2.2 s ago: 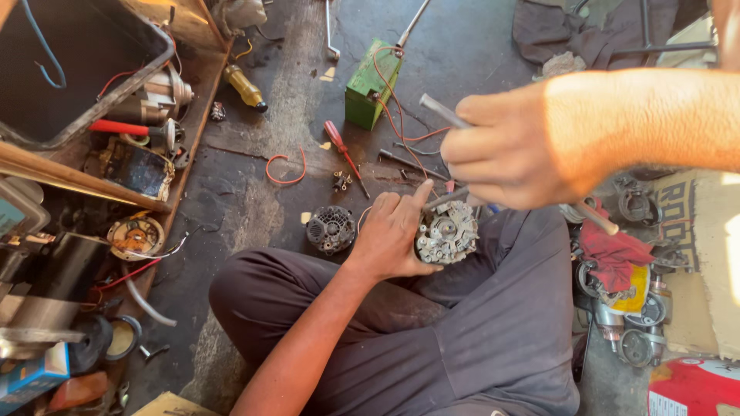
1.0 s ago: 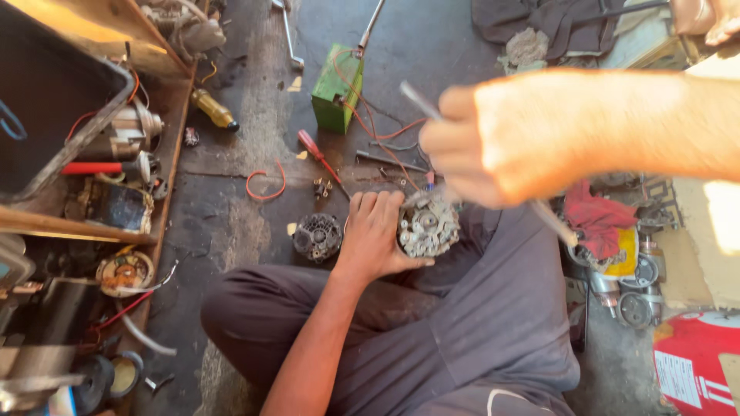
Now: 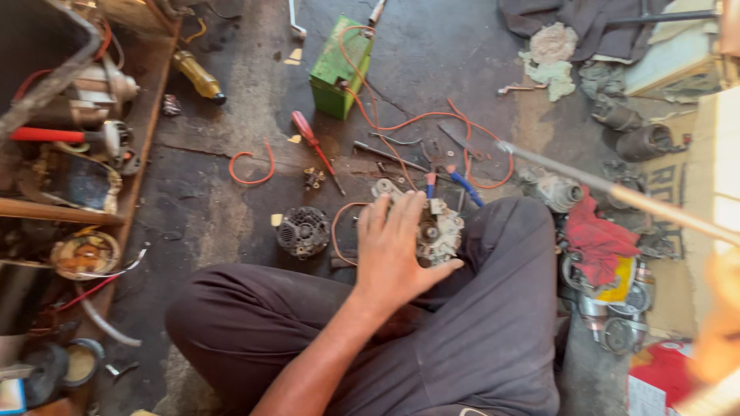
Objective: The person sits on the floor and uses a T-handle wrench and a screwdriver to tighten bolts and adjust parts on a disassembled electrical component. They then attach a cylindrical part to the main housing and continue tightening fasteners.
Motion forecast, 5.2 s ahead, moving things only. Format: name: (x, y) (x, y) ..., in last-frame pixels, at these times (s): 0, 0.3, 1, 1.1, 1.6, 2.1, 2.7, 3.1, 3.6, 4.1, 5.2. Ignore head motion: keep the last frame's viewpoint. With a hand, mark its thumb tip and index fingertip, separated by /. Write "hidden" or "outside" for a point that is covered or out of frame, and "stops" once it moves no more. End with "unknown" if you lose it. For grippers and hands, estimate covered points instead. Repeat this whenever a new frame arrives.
metal T-handle wrench: (630, 198) (580, 221) (501, 213) (501, 214) (521, 205) (523, 201) (529, 201) (535, 196) (529, 193) (532, 186) (534, 186)
silver alternator housing: (430, 231) (426, 232) (421, 234) (422, 233) (421, 232) (422, 227) (420, 228) (419, 229) (417, 222) (419, 223) (423, 228)
left hand: (457, 268)/(418, 194) (443, 258)/(417, 199) (414, 275)/(418, 192) (415, 274)/(420, 190) (407, 271)/(419, 186) (409, 268)/(420, 185) (410, 267)/(417, 185) (407, 266)/(413, 187) (402, 262)/(412, 182) (408, 261)/(410, 185) (409, 267)/(419, 187)
right hand: (650, 217)/(675, 229) (628, 188)/(662, 217) (492, 205)/(576, 204) (510, 203)/(576, 196) (540, 167)/(583, 186) (507, 180)/(562, 173) (570, 300)/(556, 198) (562, 300)/(586, 186) (514, 256)/(573, 172) (532, 260)/(604, 173) (520, 224)/(609, 167)

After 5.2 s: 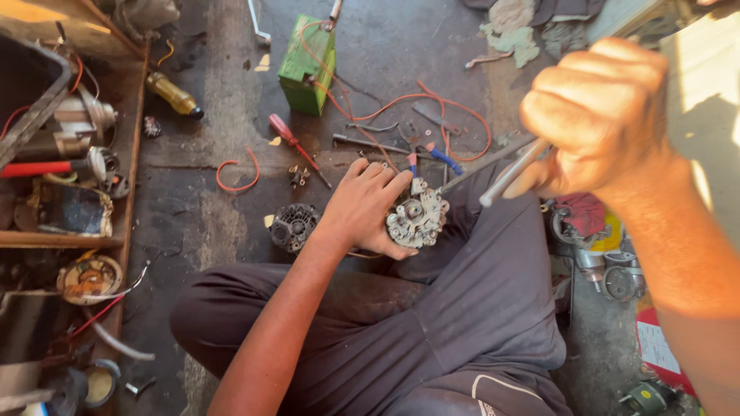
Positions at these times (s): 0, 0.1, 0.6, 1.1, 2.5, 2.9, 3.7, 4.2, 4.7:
metal T-handle wrench: (499, 155) (504, 150) (593, 201) (519, 222) (510, 227) (475, 243) (397, 230) (441, 243) (410, 239)
silver alternator housing: (415, 216) (415, 213) (418, 212) (418, 210) (415, 206) (414, 208) (415, 203) (417, 206) (416, 197)
left hand: (408, 256)/(405, 177) (411, 253)/(407, 175) (429, 254)/(420, 170) (425, 250)/(423, 168) (415, 249)/(417, 161) (394, 252)/(404, 169) (401, 246)/(407, 168) (415, 246)/(401, 169) (412, 236)/(408, 162)
right hand: (491, 193)/(565, 126) (498, 192)/(563, 122) (616, 203)/(650, 186) (504, 235)/(567, 210) (557, 312)/(569, 210) (496, 261)/(533, 217) (398, 250)/(418, 164) (438, 290)/(479, 232) (398, 245)/(456, 203)

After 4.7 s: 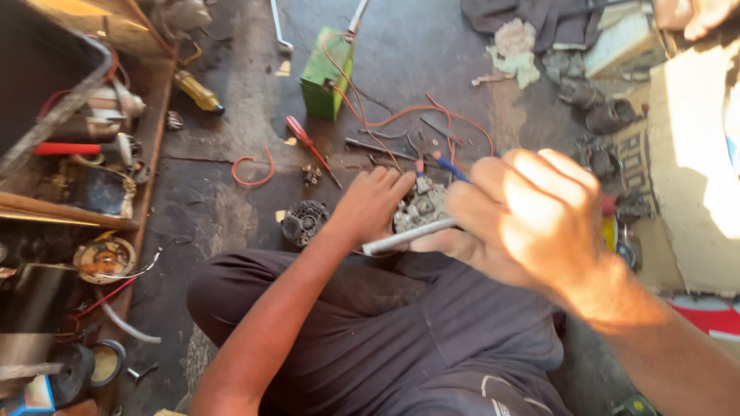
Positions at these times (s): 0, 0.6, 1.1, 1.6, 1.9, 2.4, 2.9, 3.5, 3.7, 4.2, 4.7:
metal T-handle wrench: (425, 231) (503, 342) (459, 341) stops
silver alternator housing: (420, 207) (411, 221) (411, 221) (410, 224) (403, 221) (395, 222) stops
small metal and black brush holder: (311, 176) (311, 176) (299, 161) (369, 184) (353, 245) (419, 252) (406, 249) stops
left hand: (414, 245)/(413, 173) (312, 171)/(293, 148) (315, 152)/(304, 148) (358, 175)/(369, 179) (342, 241)/(351, 239) (424, 271)/(413, 267) (400, 274)/(400, 265) stops
right hand: (411, 240)/(466, 204) (543, 280)/(549, 296) (476, 271)/(504, 232) (406, 257)/(429, 193) (436, 247)/(389, 189) (441, 273)/(444, 233) (414, 274)/(419, 238) (406, 274)/(407, 242) stops

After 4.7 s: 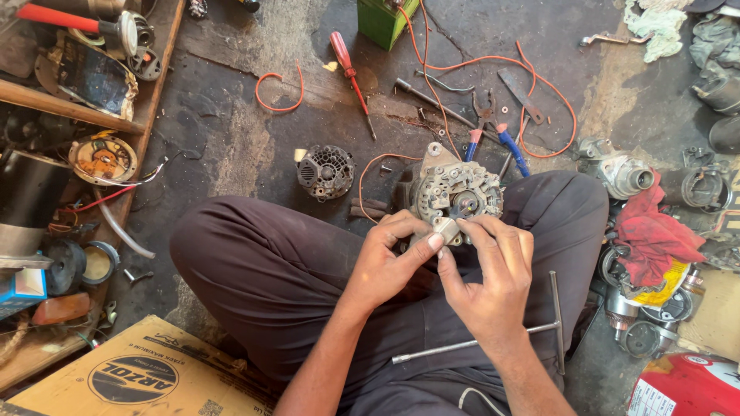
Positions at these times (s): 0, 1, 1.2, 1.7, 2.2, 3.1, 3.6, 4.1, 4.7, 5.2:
red-handled screwdriver: (350, 79) (350, 79) (350, 79) (350, 79) (350, 79) (350, 79) (350, 79) (338, 63) (331, 69) (334, 77)
small metal screw: hidden hidden hidden hidden hidden hidden hidden hidden (428, 122) (523, 108)
left hand: (439, 243)/(437, 237) (437, 237)/(434, 234) (435, 237)/(434, 235) (437, 239)/(436, 237) (441, 236)/(438, 232) (443, 232)/(427, 220) (362, 113)/(353, 113) (358, 93)/(359, 83) (380, 112)/(372, 93) (401, 161)/(401, 162)
right hand: (445, 249)/(463, 222) (453, 244)/(472, 209) (453, 246)/(472, 213) (452, 245)/(471, 212) (456, 242)/(479, 209) (453, 239)/(469, 210) (502, 239)/(529, 216) (471, 133)/(472, 119) (416, 126)/(406, 105) (519, 122)/(528, 100)

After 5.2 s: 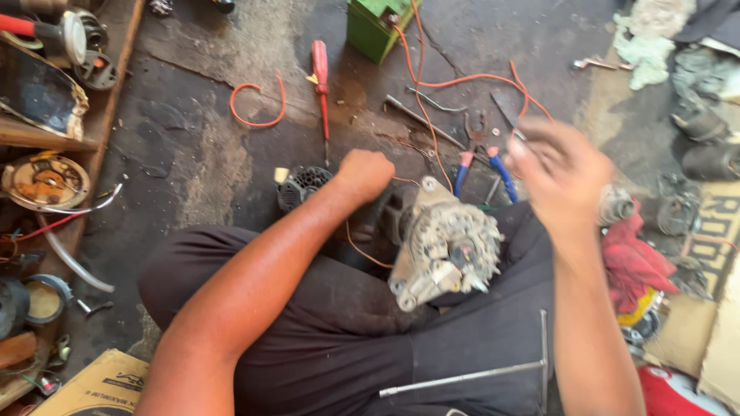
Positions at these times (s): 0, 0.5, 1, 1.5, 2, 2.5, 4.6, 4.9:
small metal and black brush holder: (449, 274) (449, 274) (450, 269) (455, 254) (450, 259) (451, 260) hidden hidden
small metal screw: (518, 135) (465, 265) (467, 258) (477, 251) (471, 244) (469, 241) hidden hidden
left hand: (386, 172)/(385, 172) (414, 139)/(411, 126) (453, 239)/(458, 225) (465, 239)/(463, 226) (458, 241)/(452, 221) (453, 238)/(449, 218) unknown
right hand: (512, 148)/(523, 127) (469, 271)/(480, 268) (466, 266)/(473, 255) (474, 264)/(488, 247) (467, 251)/(474, 239) (466, 246)/(472, 228) unknown

